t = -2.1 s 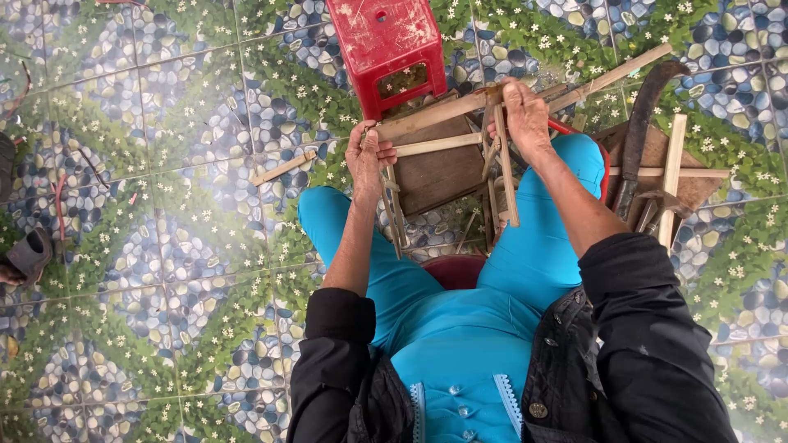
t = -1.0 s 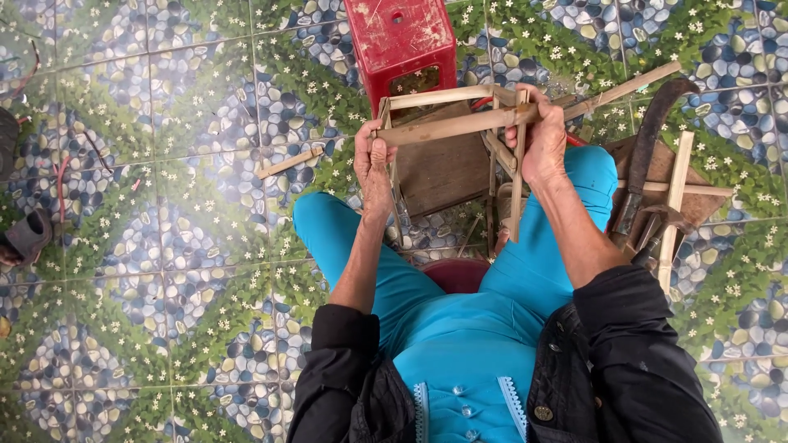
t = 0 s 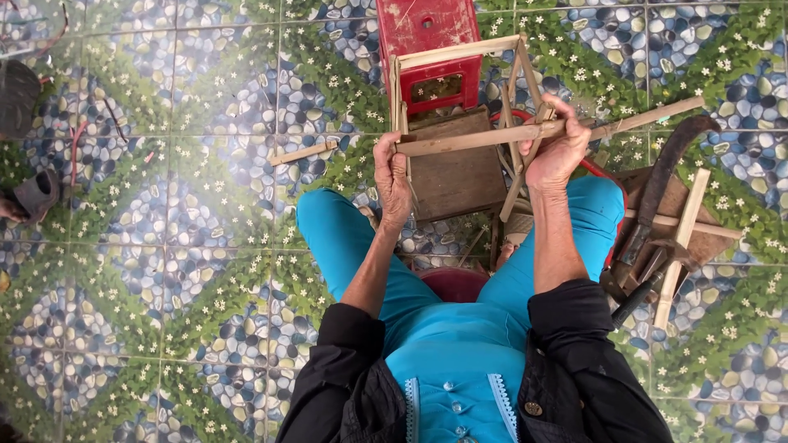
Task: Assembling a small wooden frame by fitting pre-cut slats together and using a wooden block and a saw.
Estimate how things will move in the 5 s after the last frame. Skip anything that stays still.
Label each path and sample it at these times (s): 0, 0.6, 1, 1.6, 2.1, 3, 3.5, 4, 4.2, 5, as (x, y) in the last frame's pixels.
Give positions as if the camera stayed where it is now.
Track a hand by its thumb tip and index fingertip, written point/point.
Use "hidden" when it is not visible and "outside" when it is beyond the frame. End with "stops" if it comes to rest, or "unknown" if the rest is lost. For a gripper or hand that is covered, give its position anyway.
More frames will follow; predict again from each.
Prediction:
small wooden slat frame: (463, 108) (484, 145) (479, 149) (482, 153) (484, 154) (483, 154) (472, 146) (472, 138) (477, 141) (473, 148)
flat wooden slat: (480, 139) (495, 198) (495, 209) (500, 215) (506, 215) (507, 213) (498, 204) (494, 197) (497, 200) (491, 206)
left hand: (396, 152)/(392, 130) (424, 207)/(414, 177) (422, 223)/(417, 198) (429, 235)/(423, 209) (432, 232)/(433, 202) (437, 207)/(445, 213) (422, 198)/(427, 203) (415, 190)/(424, 201) (418, 190)/(427, 201) (409, 193)/(421, 204)
right hand: (573, 122)/(549, 93) (583, 189)/(564, 154) (584, 195)/(562, 159) (589, 202)/(563, 169) (594, 198)/(571, 165) (589, 201)/(566, 167) (565, 173)/(554, 158) (555, 173)/(549, 151) (559, 181)/(553, 157) (555, 184)/(533, 161)

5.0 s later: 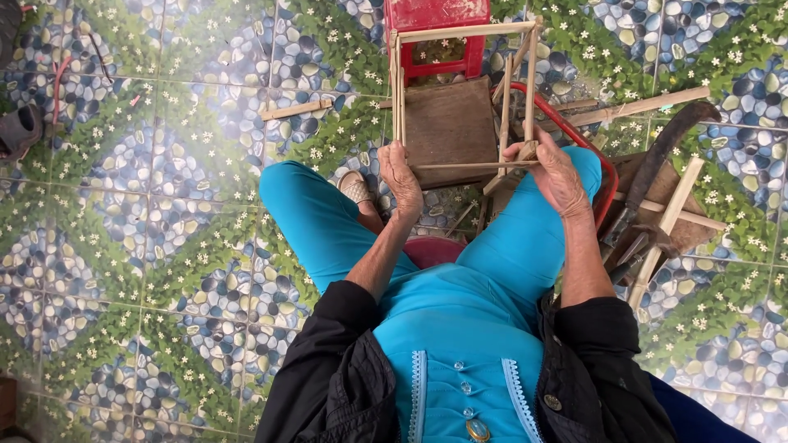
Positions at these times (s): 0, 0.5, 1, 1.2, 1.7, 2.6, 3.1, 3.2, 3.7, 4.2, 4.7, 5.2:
small wooden slat frame: (463, 101) (466, 103) (470, 102) (468, 103) (467, 107) (467, 109) (465, 108) (467, 107) (454, 107) (449, 100) (448, 108) (448, 107)
left hand: (394, 145)/(405, 159) (405, 140)/(412, 151) (409, 133)/(417, 151) (407, 132)/(416, 149) (403, 132)/(415, 148) (402, 134)/(414, 149) (401, 135)/(413, 151) (403, 136)/(414, 151) (392, 140)/(407, 155) (393, 138)/(403, 152) (398, 140)/(405, 151) (404, 140)/(411, 153)
right hand: (542, 145)/(523, 122) (528, 151)/(518, 124) (526, 147)/(524, 125) (524, 152)/(521, 132) (518, 163)/(517, 138) (527, 161)/(513, 145) (524, 164)/(516, 142) (526, 163)/(518, 140) (517, 160)/(508, 134) (513, 144)/(505, 126) (506, 144)/(496, 134) (511, 139)/(503, 126)

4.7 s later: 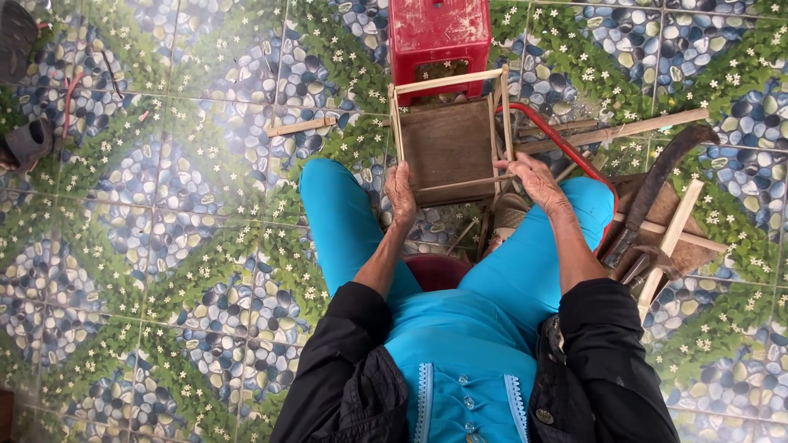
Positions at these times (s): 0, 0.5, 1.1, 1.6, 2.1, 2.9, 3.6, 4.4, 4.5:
flat wooden slat: (467, 183) (468, 182) (465, 186) (464, 190) (463, 194) (468, 189) (472, 187) (533, 203) (529, 222)
right hand: (510, 170)/(499, 159) (515, 164)/(506, 151) (503, 166)/(499, 148) (505, 170)/(501, 155) (506, 171)/(510, 165) (515, 183)/(513, 182) (529, 191)/(524, 186) (527, 117)/(548, 112) (495, 148)/(526, 145)

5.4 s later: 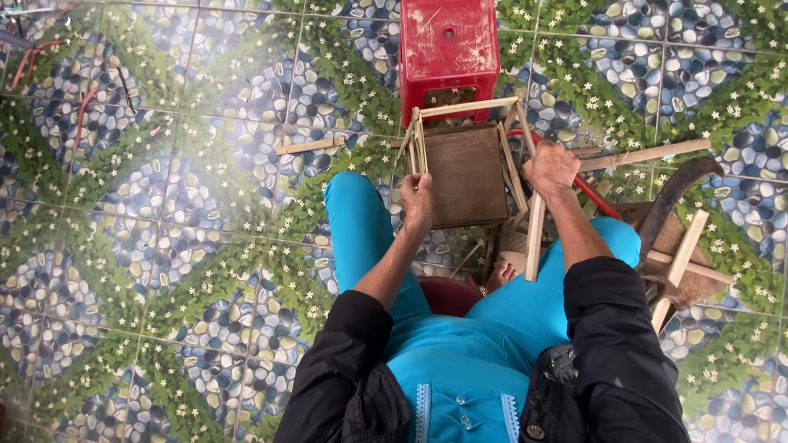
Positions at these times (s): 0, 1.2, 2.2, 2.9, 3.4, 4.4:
small wooden slat frame: (468, 154) (462, 158) (463, 161) (465, 161) (466, 153) (458, 136)
flat wooden slat: (536, 229) (527, 232) (521, 221) (506, 242) (517, 245) (498, 256)
left hand: (425, 174)/(423, 176) (413, 184)/(413, 187) (416, 185)/(414, 188) (424, 182)/(417, 187) (420, 174)/(416, 182) (402, 154)/(406, 166)
right hand: (535, 162)/(542, 157) (513, 173)/(523, 169) (536, 154)/(545, 157) (519, 194)/(526, 188) (528, 187)/(530, 181) (525, 180)/(536, 167)

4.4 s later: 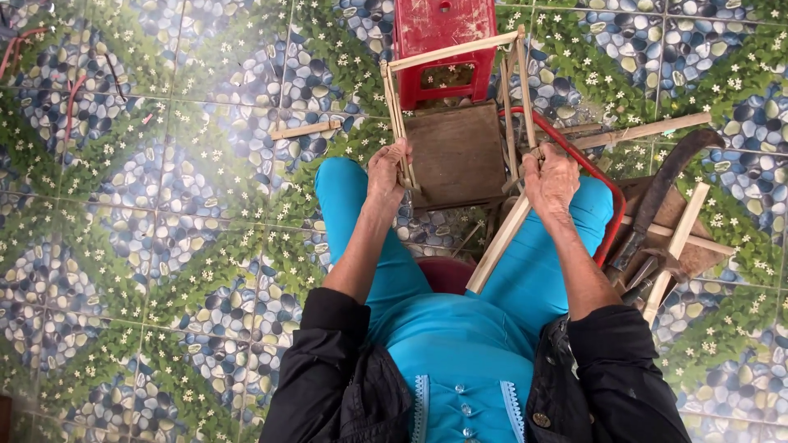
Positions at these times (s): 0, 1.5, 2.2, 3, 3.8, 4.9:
small wooden slat frame: (461, 117) (467, 128) (469, 127) (463, 133) (472, 138) (486, 171)
flat wooden slat: (502, 239) (504, 249) (504, 251) (501, 250) (502, 243) (572, 255)
left hand: (404, 137)/(408, 149) (403, 153)/(409, 161) (407, 155)/(410, 166) (419, 174)/(410, 170) (425, 177)/(420, 174) (412, 124)/(417, 133)
right hand: (529, 160)/(540, 148) (535, 178)/(539, 189) (536, 176)/(541, 184) (532, 177)/(536, 180) (546, 176)/(549, 187) (588, 151)/(586, 159)

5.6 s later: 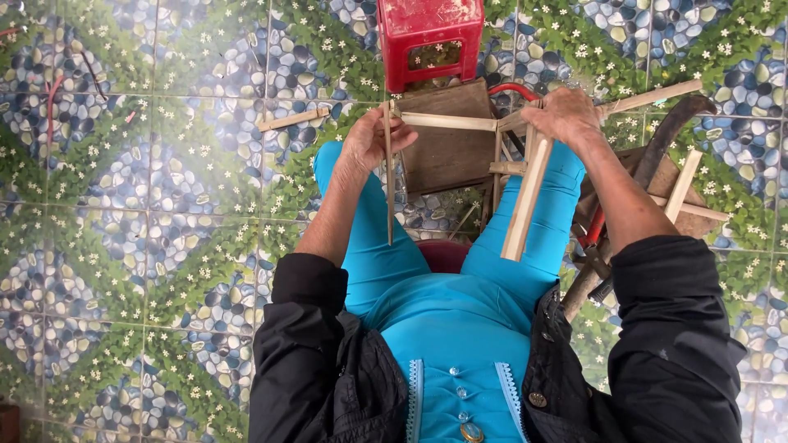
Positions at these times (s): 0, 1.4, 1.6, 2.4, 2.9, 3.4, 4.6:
flat wooden slat: (528, 192) (514, 171) (519, 171) (512, 163) (487, 104) (471, 86) (470, 75)
left hand: (382, 103)/(399, 120) (392, 129)/(390, 119) (392, 124)/(388, 107) (390, 125)/(374, 96) (446, 151)/(454, 141) (402, 112)/(414, 98) (373, 94)/(392, 67)
right hand: (530, 118)/(541, 123) (519, 93)/(530, 95) (529, 86)/(539, 93) (528, 76)/(531, 81) (526, 33)/(513, 42) (547, 64)/(542, 58) (542, 69)/(542, 64)

